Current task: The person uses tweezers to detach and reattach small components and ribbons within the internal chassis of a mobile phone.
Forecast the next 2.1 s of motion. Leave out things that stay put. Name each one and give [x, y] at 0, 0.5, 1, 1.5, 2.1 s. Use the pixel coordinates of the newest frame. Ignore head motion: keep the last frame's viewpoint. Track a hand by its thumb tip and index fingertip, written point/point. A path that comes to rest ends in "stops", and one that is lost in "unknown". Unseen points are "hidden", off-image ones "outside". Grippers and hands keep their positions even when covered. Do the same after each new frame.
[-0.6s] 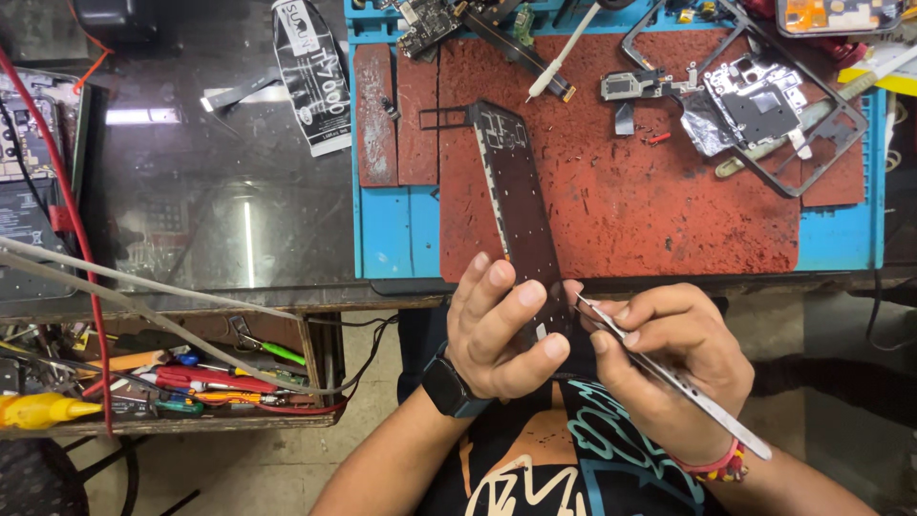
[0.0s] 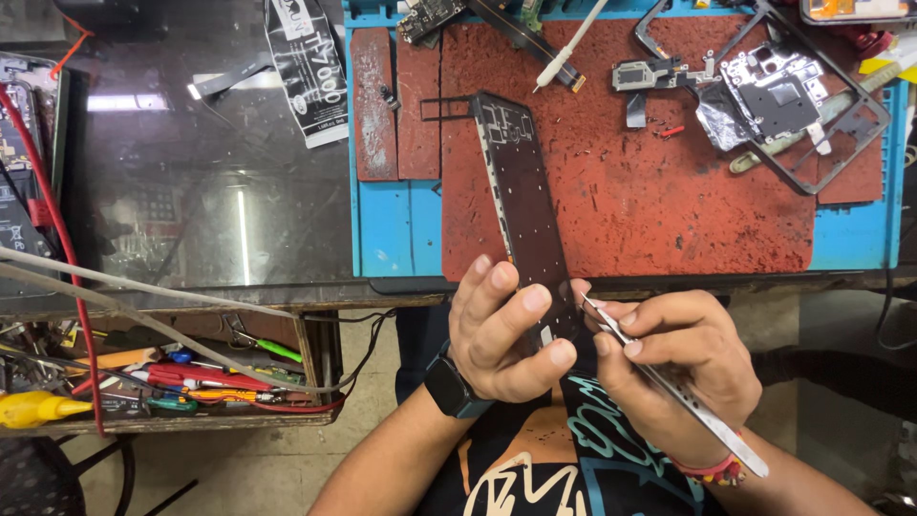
silver metal tweezers: [673, 387] [673, 390] [674, 390] [674, 370] [687, 339]
left hand: [574, 297]/[568, 340] [578, 328]/[571, 343] [580, 339]/[572, 343] [570, 314]/[566, 343] [566, 312]/[562, 345]
right hand: [601, 337]/[636, 343] [599, 339]/[638, 345] [599, 339]/[638, 345] [598, 319]/[631, 328] [606, 297]/[636, 299]

